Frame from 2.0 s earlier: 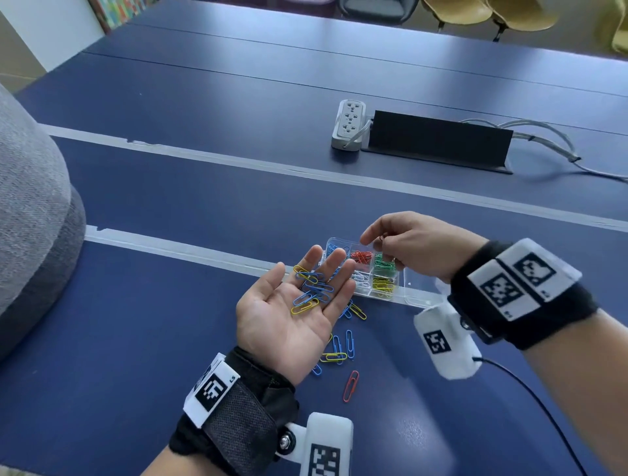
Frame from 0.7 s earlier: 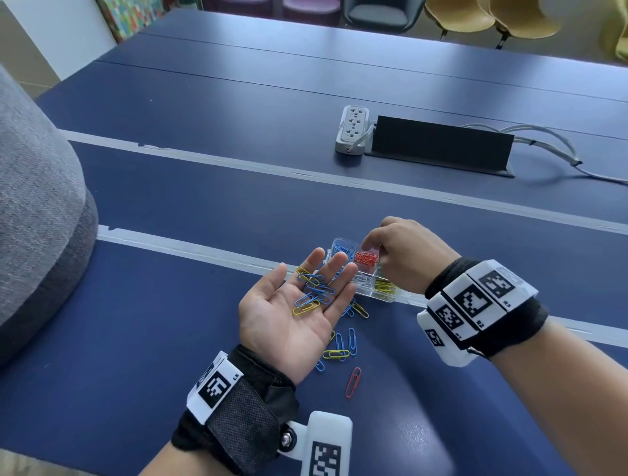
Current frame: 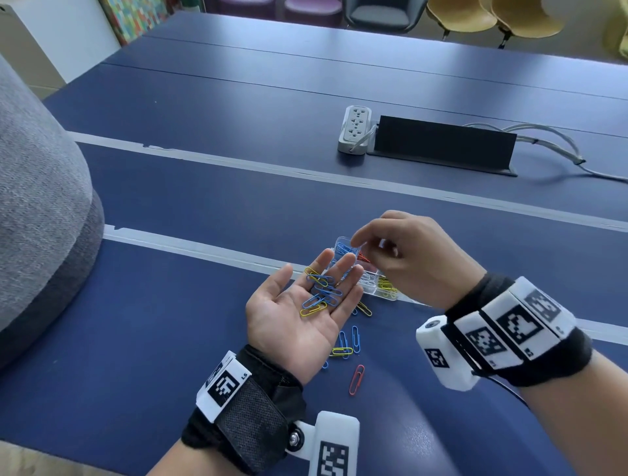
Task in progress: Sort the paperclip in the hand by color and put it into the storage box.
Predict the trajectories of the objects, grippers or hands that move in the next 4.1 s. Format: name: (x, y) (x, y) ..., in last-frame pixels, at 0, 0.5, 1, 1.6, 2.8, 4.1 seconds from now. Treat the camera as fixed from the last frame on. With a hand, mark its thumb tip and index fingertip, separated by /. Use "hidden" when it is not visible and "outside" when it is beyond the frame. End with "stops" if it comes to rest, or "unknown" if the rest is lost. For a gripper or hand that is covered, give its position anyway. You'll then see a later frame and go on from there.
bunch of blue and yellow paperclips: (320, 292) (319, 290) (320, 293) (318, 295) (316, 297) (296, 291)
small bunch of blue paperclips: hidden (324, 287) (364, 258) (333, 278) (339, 285) (345, 250)
left hand: (300, 264)/(337, 253) (305, 264)/(338, 249) (315, 265)/(336, 245) (313, 263)/(328, 251) (300, 263)/(335, 252) (280, 260)/(313, 248)
right hand: (365, 248)/(349, 249) (338, 294)/(332, 294) (355, 241)/(349, 250) (342, 282)/(342, 293) (344, 293)/(347, 301) (368, 233)/(335, 228)

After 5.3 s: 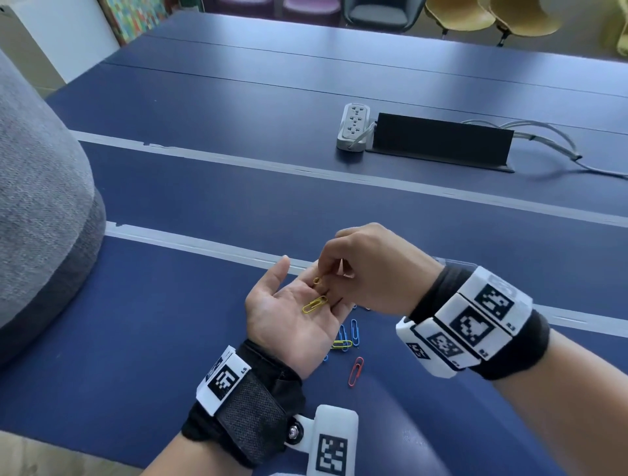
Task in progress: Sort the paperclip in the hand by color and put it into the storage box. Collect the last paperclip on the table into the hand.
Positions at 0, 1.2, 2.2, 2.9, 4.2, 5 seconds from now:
bunch of mixed-color paperclips: (344, 339) (344, 339) (338, 329) (340, 331) (296, 321) (284, 313)
blue paperclip: hidden hidden hidden hidden (343, 341) (338, 324)
left hand: (291, 257)/(342, 253) (297, 249)/(303, 238) (331, 339)/(332, 317) (333, 332)/(340, 328) (302, 294)/(324, 298) (288, 283)/(311, 283)
right hand: (325, 275)/(320, 277) (387, 295)/(366, 293) (336, 343)/(336, 316) (341, 329)/(341, 328) (361, 333)/(333, 307) (347, 326)/(332, 318)

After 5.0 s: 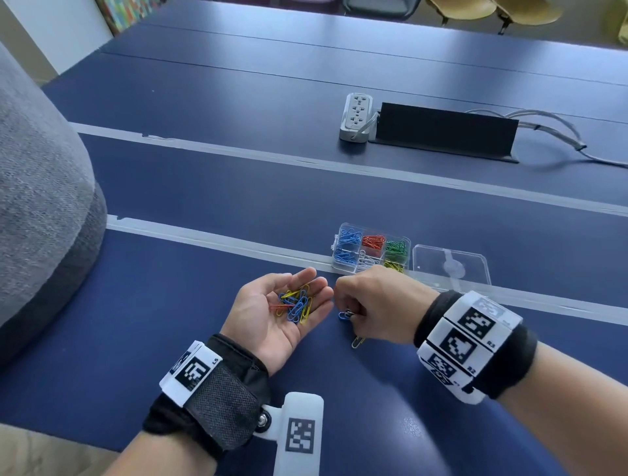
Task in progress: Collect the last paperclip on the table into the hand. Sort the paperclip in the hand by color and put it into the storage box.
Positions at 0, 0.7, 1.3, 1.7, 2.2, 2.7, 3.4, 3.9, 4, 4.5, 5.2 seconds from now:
bunch of mixed-color paperclips: (294, 304) (303, 305) (299, 304) (340, 304) (332, 277) (335, 279) (341, 277) (338, 274) (340, 276) (341, 282) (332, 282)
yellow paperclip: (358, 342) (353, 336) (365, 326) (354, 310) (377, 400) (388, 337) (402, 249) hidden hidden hidden hidden
left hand: (295, 275)/(319, 275) (302, 275)/(328, 276) (298, 274)/(323, 275) (339, 274)/(364, 269) (323, 259)/(349, 243) (326, 261)/(351, 241) (331, 260)/(357, 241) (329, 256)/(356, 242) (330, 257)/(359, 242) (330, 258)/(365, 248) (324, 259)/(353, 246)
right hand: (355, 317)/(339, 310) (362, 330)/(348, 329) (364, 332)/(350, 331) (341, 280)/(324, 276) (386, 322)/(379, 325) (386, 371)/(370, 370) (390, 234)/(388, 236) (351, 281)/(373, 282) (375, 255)/(391, 252) (350, 272)/(359, 269) (403, 242)/(381, 245)

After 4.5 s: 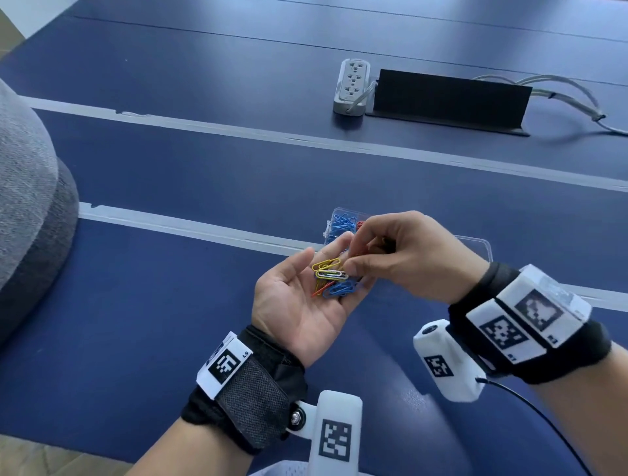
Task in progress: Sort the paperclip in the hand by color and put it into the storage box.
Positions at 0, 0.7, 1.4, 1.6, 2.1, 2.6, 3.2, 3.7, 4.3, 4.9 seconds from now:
bunch of mixed-color paperclips: (332, 277) (321, 277) (334, 275) (335, 276) (304, 280) (307, 277) (317, 268) (322, 268) (334, 273) (345, 279)
blue paperclip: hidden hidden hidden (345, 266) (345, 215) hidden hidden hidden hidden hidden
left hand: (320, 250)/(359, 237) (313, 251)/(346, 235) (327, 258)/(360, 230) (328, 257)/(358, 231) (295, 254)/(311, 241) (297, 250)/(327, 232) (311, 248)/(337, 222) (315, 250)/(342, 227) (331, 250)/(351, 241) (341, 249)/(368, 241)
right hand: (342, 265)/(351, 263) (401, 230)/(377, 233) (356, 283)/(345, 279) (362, 267)/(353, 261) (360, 207)/(356, 215) (365, 198)/(348, 202) (322, 281)/(323, 279) (353, 273)/(343, 272) (338, 245)/(329, 245) (355, 225)/(339, 226)

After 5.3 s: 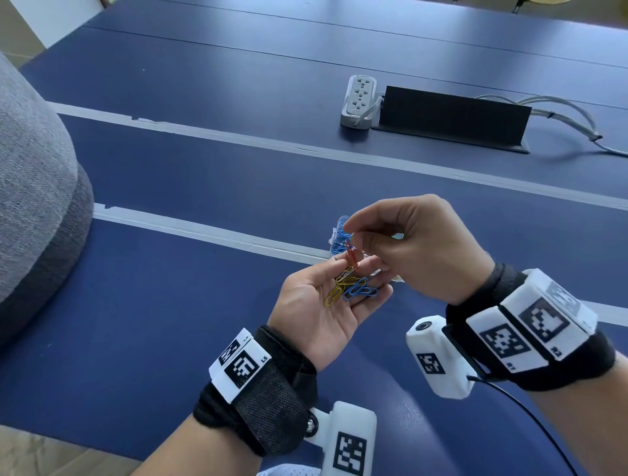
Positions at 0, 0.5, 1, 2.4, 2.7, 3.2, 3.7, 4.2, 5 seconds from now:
bunch of mixed-color paperclips: (349, 286) (353, 284) (351, 288) (328, 287) (326, 288) (323, 287) (323, 285) (319, 273) (286, 268)
blue paperclip: hidden hidden (360, 249) (365, 380) hidden hidden hidden hidden hidden
left hand: (352, 260)/(374, 253) (357, 255)/(373, 261) (357, 256)/(374, 255) (321, 260)/(354, 243) (323, 262)/(346, 242) (319, 258)/(342, 240) (320, 259)/(348, 245) (305, 245)/(334, 233) (280, 244)/(301, 227)
right hand: (361, 236)/(345, 235) (367, 234)/(352, 231) (360, 244)/(335, 241) (364, 374)/(368, 364) (377, 366)/(352, 360) (357, 289)/(335, 285) (342, 295)/(339, 295) (348, 280)/(329, 280) (355, 232)/(342, 233)

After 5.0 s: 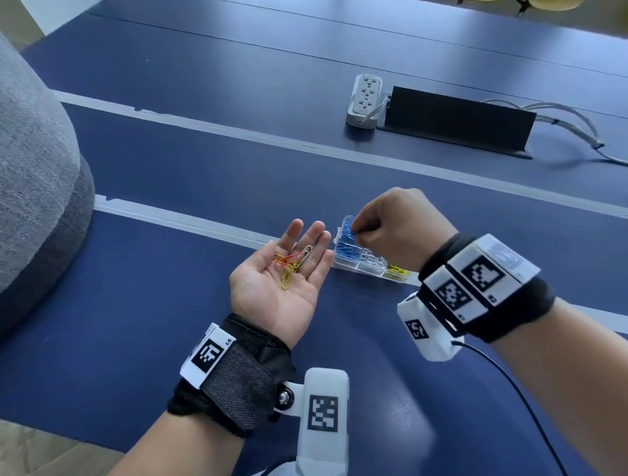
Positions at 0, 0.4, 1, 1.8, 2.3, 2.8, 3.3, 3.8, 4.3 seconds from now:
bunch of mixed-color paperclips: (291, 266) (288, 267) (282, 268) (284, 270) (284, 270) (256, 268) (265, 271) (308, 275) (321, 287)
left hand: (285, 242)/(308, 225) (280, 243)/(304, 226) (275, 244)/(297, 227) (277, 245)/(300, 228) (276, 246)/(299, 229) (242, 244)/(271, 225) (259, 248)/(278, 228) (296, 245)/(330, 233) (322, 259)/(351, 248)
right hand: (361, 232)/(348, 233) (353, 223)/(337, 224) (339, 243)/(337, 244) (368, 233)/(346, 233) (365, 234)/(337, 237) (301, 239)/(316, 246) (340, 227)/(336, 234) (355, 232)/(341, 236) (334, 283)/(325, 287)

